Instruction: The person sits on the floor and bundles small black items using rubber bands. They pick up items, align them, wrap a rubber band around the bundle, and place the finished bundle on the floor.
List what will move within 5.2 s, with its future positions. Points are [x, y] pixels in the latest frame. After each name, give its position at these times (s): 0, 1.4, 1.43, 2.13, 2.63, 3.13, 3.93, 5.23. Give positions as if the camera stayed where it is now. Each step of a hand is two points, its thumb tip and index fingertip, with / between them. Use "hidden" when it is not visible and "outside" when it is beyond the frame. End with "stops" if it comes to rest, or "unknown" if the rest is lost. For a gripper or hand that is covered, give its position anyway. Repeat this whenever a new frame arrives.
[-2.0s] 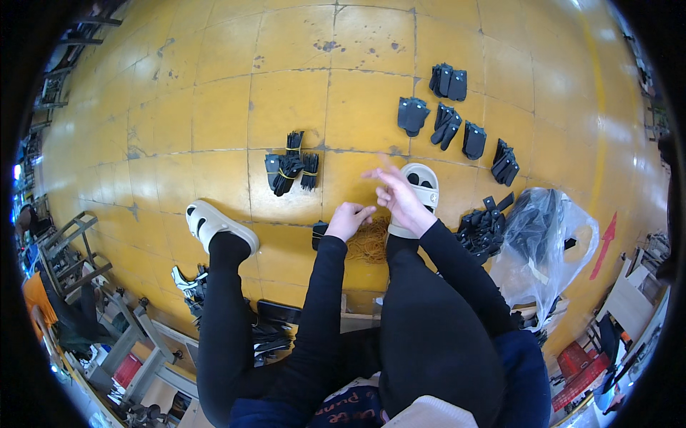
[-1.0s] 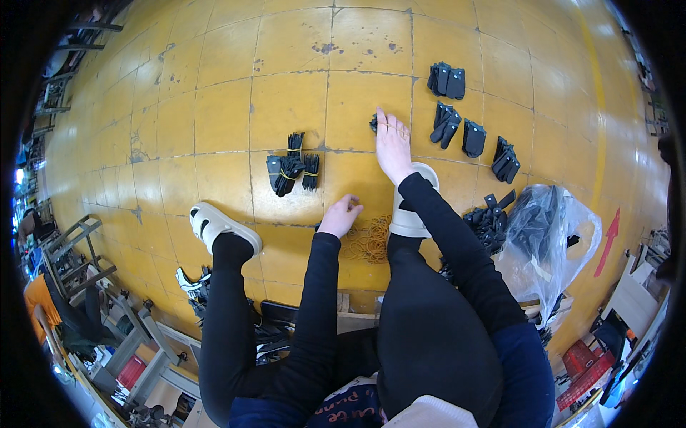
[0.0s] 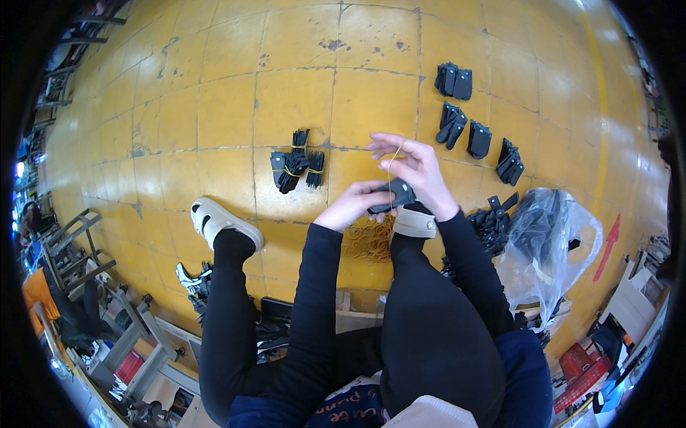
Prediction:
stack of black tabs: [393, 196] [288, 165] [288, 164] [278, 159] stops
stack of black tabs: [451, 125] [451, 125] [451, 125] [451, 121] [427, 132] [352, 176] [367, 191] [369, 190]
yellow rubber band: [392, 163] [286, 168] [286, 167] [278, 162] stops
left hand: [385, 188]/[392, 191] [293, 171]/[282, 171] [289, 171]/[278, 171] [271, 171]/[262, 164] [347, 161]/[346, 151] [335, 158]/[367, 152] [385, 201]/[389, 176] [387, 196]/[389, 181]
right hand: [381, 169]/[371, 139] [383, 203]/[385, 203] [383, 203]/[384, 203] [444, 126]/[469, 114] [423, 136]/[432, 118] [386, 182]/[392, 134] [382, 201]/[374, 144] [370, 215]/[360, 158]

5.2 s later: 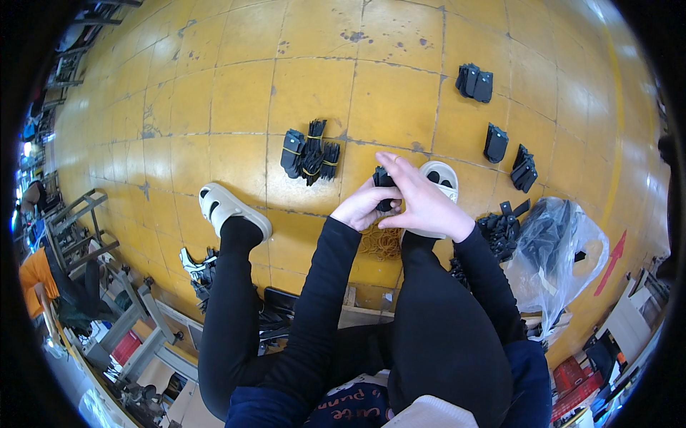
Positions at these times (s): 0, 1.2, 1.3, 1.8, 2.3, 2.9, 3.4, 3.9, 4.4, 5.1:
stack of black tabs: [292, 149] [292, 149] [292, 149] [292, 149] [296, 142] [279, 151] [422, 185] [447, 236] [435, 217] [436, 251]
stack of black tabs: [385, 186] [380, 174] [379, 174] [385, 177] [409, 165] [410, 166] [442, 171] [440, 213] [427, 207] [433, 234]
yellow rubber band: [292, 151] [292, 151] [292, 151] [292, 151] [286, 152] [280, 154] [422, 201] hidden hidden hidden
yellow rubber band: hidden hidden hidden hidden hidden hidden hidden hidden [439, 255] [458, 290]
left hand: [402, 193]/[405, 178] [376, 173]/[392, 156] [377, 176]/[390, 155] [392, 204]/[401, 173] [308, 148]/[294, 135] [273, 156]/[282, 146] [403, 179]/[416, 140] [426, 202]/[431, 161] [422, 216]/[430, 184] [418, 264]/[429, 236]
right hand: [384, 212]/[379, 153] [406, 187]/[408, 174] [407, 186]/[409, 174] [398, 195]/[398, 150] [408, 174]/[412, 158] [410, 173]/[412, 157] [439, 180]/[447, 151] [460, 240]/[464, 227] [460, 270]/[451, 263] [463, 266]/[437, 265]

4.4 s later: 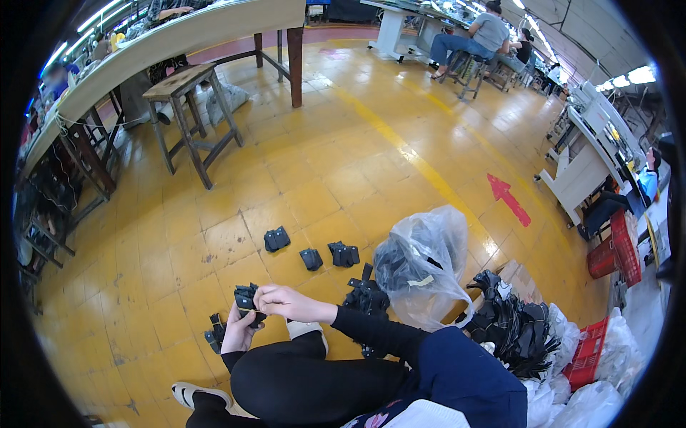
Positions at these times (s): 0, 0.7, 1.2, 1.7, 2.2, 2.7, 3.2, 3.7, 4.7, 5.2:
stack of black tabs: [247, 302] [265, 319] [211, 312] [230, 317] [249, 321] [217, 332] [206, 336] stops
stack of black tabs: [253, 305] [269, 317] [216, 312] [237, 314] [256, 315] [223, 333] [209, 337] stops
stack of black tabs: [311, 259] [311, 259] [311, 259] [311, 259] [311, 259] [311, 259] [316, 261] [306, 260] [265, 295] [257, 308]
left hand: [252, 310]/[250, 296] [277, 336]/[273, 320] [233, 311]/[226, 302] [263, 318]/[264, 313] [273, 328]/[269, 323] [223, 332]/[227, 327] [213, 349]/[205, 353] [212, 359]/[201, 362] [266, 296]/[270, 294] [256, 310]/[262, 307]
right hand: [264, 310]/[264, 312] [234, 295]/[237, 307] [270, 252]/[264, 233] [251, 345]/[218, 327] [260, 326]/[242, 305] [309, 292]/[306, 285] [318, 262]/[332, 255] [307, 268]/[313, 253] [273, 309]/[267, 291] [285, 280]/[280, 285]

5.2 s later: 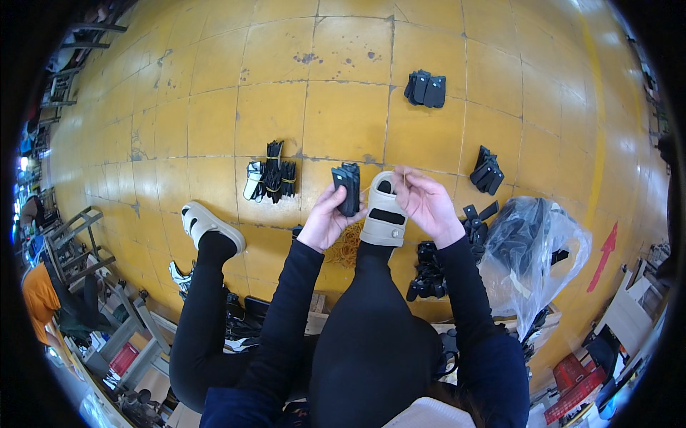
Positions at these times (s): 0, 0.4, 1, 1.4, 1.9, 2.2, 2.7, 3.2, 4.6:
stack of black tabs: [347, 188] [362, 178] [349, 197] [243, 175] [246, 171] [276, 174] [285, 178] [286, 177] hidden
stack of black tabs: [487, 171] [487, 171] [487, 171] [483, 171] [484, 171] [482, 167] [480, 164] [399, 176] [308, 196]
yellow rubber band: [405, 193] [360, 208] [345, 199] [242, 175] [245, 172] [275, 179] [286, 182] hidden hidden
left hand: [342, 185]/[352, 180] [358, 184]/[358, 170] [344, 206]/[341, 190] [238, 180]/[238, 174] [238, 178]/[241, 171] [268, 184]/[263, 174] [282, 195]/[273, 184] [340, 190]/[339, 172] [312, 195]/[314, 176]
right hand: [411, 173]/[398, 171] [372, 244]/[365, 234] [393, 190]/[396, 182] [487, 171]/[501, 179] [505, 180]/[502, 179] [485, 165]/[496, 170] [474, 160]/[486, 162] [391, 188]/[399, 163] [346, 221]/[348, 217]

